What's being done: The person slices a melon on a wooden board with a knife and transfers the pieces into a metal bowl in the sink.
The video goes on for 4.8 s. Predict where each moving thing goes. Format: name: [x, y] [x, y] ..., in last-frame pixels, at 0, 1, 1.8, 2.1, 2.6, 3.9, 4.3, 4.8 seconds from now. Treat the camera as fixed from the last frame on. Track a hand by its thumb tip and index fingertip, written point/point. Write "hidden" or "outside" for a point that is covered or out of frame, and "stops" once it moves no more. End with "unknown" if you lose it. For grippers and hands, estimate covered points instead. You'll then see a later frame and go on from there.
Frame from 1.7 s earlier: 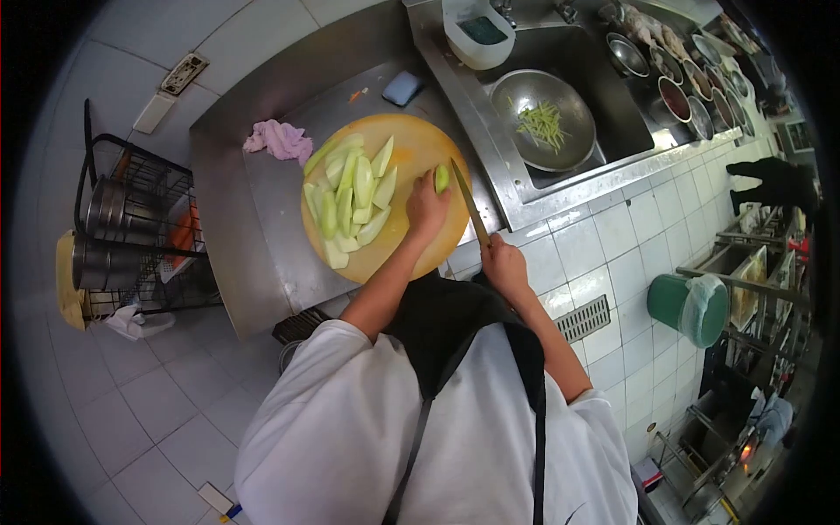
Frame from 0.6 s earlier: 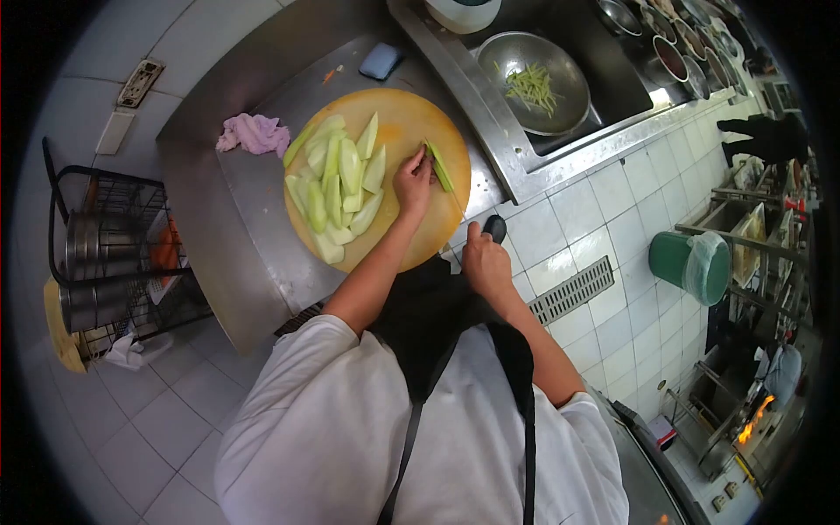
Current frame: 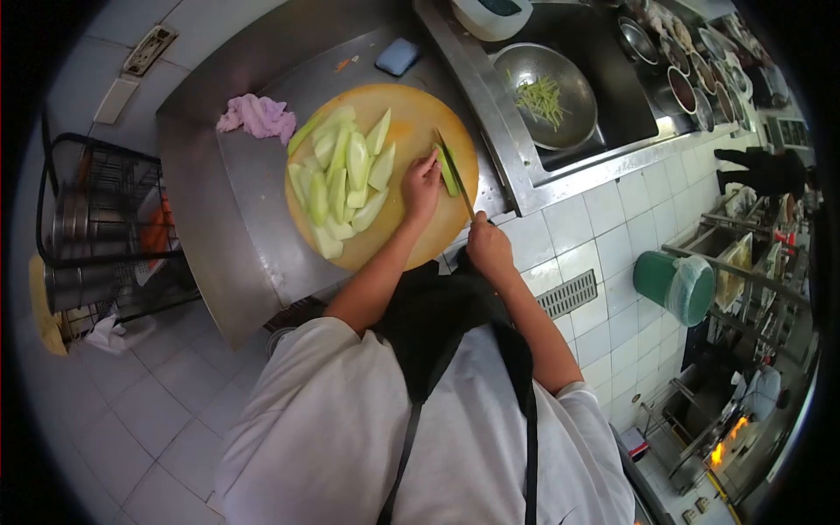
kitchen knife: [458, 180] [457, 194] [465, 161] [462, 182] [458, 188] [458, 180] [453, 171] [448, 166]
left hand: [441, 163]/[438, 149] [437, 165]/[435, 153] [441, 171]/[430, 153] [439, 171]/[431, 156] [441, 171]/[438, 160] [444, 170]/[438, 165] stops
right hand: [477, 228]/[481, 226] [473, 236]/[476, 235] [475, 213]/[485, 215] [479, 234]/[487, 234] [479, 239]/[483, 238] [485, 227]/[488, 224] [478, 218]/[481, 215] [472, 212]/[476, 209]

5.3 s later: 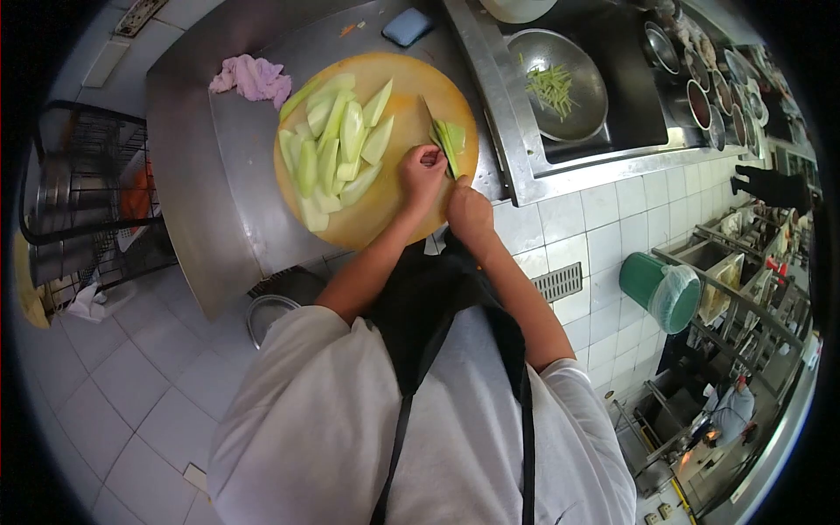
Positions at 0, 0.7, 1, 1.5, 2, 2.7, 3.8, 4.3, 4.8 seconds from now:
kitchen knife: [442, 142] [443, 138] [473, 165] [485, 171] [485, 180] [461, 178] [461, 180] [464, 185] [460, 191]
left hand: [442, 154]/[437, 150] [432, 154]/[424, 143] [429, 150]/[423, 144] [453, 139]/[441, 127] [464, 133]/[459, 123] [438, 146]/[430, 134] [423, 150]/[424, 140] [434, 125]/[430, 114] [437, 149]/[428, 136]
right hand: [459, 194]/[464, 192] [459, 189]/[467, 190] [483, 210]/[491, 213] [488, 216]/[496, 218] [487, 222]/[494, 224] [471, 227]/[480, 227] [473, 228]/[480, 228] [473, 227]/[480, 228] [470, 233]/[478, 233]

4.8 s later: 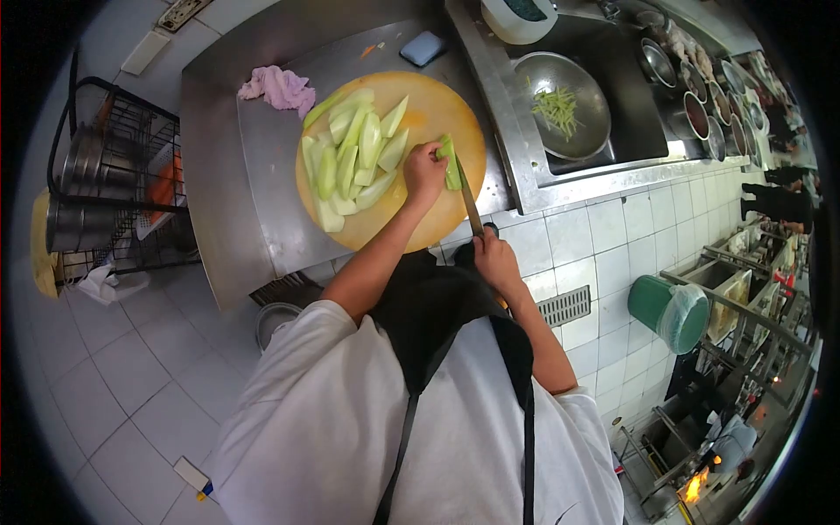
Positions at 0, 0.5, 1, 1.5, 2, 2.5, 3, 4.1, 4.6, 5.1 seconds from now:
kitchen knife: [469, 198] [475, 198] [467, 179] [464, 159] [460, 165] [463, 173] [457, 156] [454, 166] [473, 178] [471, 183]
right hand: [477, 238]/[485, 239] [483, 244]/[491, 246] [478, 225]/[483, 226] [473, 206]/[481, 209] [475, 210]/[481, 211] [481, 218]/[487, 220] [472, 200]/[479, 199] [470, 211]/[478, 211] [482, 226]/[489, 227] [478, 235]/[482, 232]

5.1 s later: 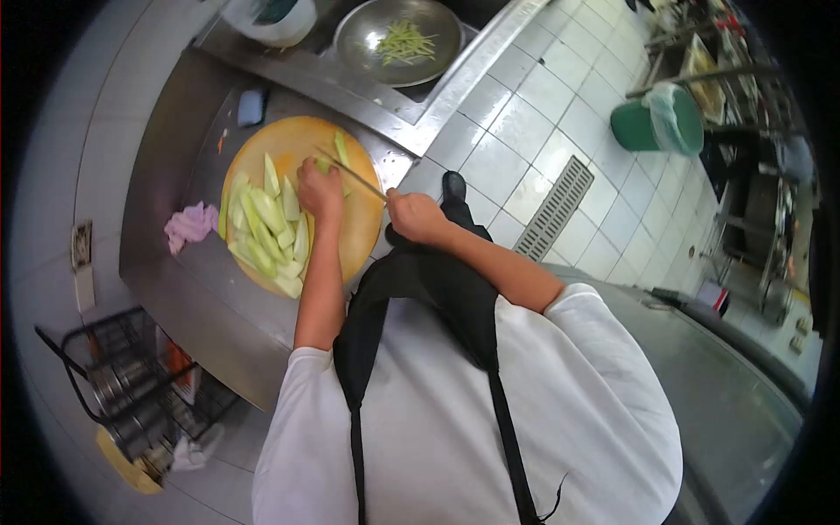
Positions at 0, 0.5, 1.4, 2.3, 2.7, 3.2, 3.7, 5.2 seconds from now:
kitchen knife: [353, 175] [360, 176] [352, 192] [340, 186] [338, 188] [345, 170] [365, 186] [354, 191]
pale green melon piece: [327, 168] [321, 171] [310, 185] [301, 188] [301, 189] [318, 187] [318, 187] [321, 196]
left hand: [332, 168]/[313, 160] [334, 176]/[310, 162] [326, 190]/[322, 186] [331, 193]/[316, 185] [332, 193]/[317, 185] [332, 192]/[315, 185] [300, 177]/[280, 179] [338, 197]/[329, 188]
right hand: [395, 208]/[397, 202] [400, 210]/[404, 203] [397, 226]/[400, 222] [390, 210]/[392, 207] [387, 212]/[388, 207] [390, 199]/[399, 197] [408, 215]/[415, 210] [404, 216]/[409, 214]

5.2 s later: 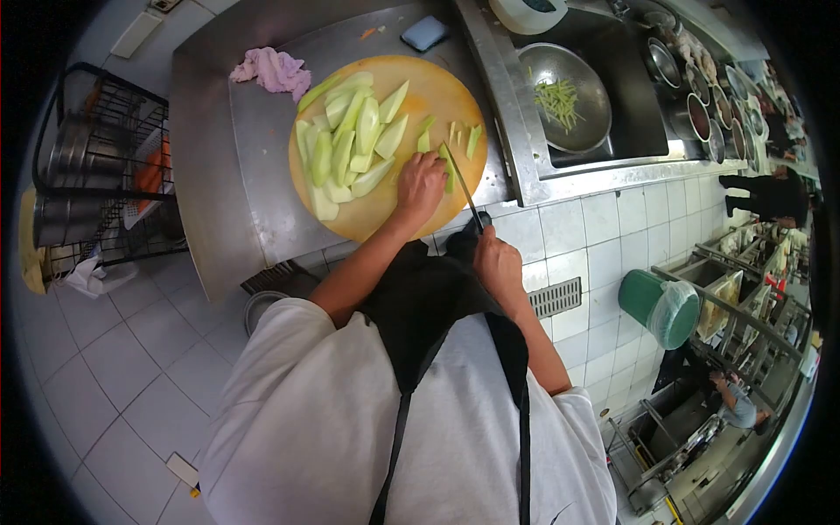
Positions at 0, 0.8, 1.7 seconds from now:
kitchen knife: [462, 185] [457, 176] [458, 168]
right hand: [483, 240]/[487, 242] [480, 231]/[484, 231] [474, 215]/[482, 216]

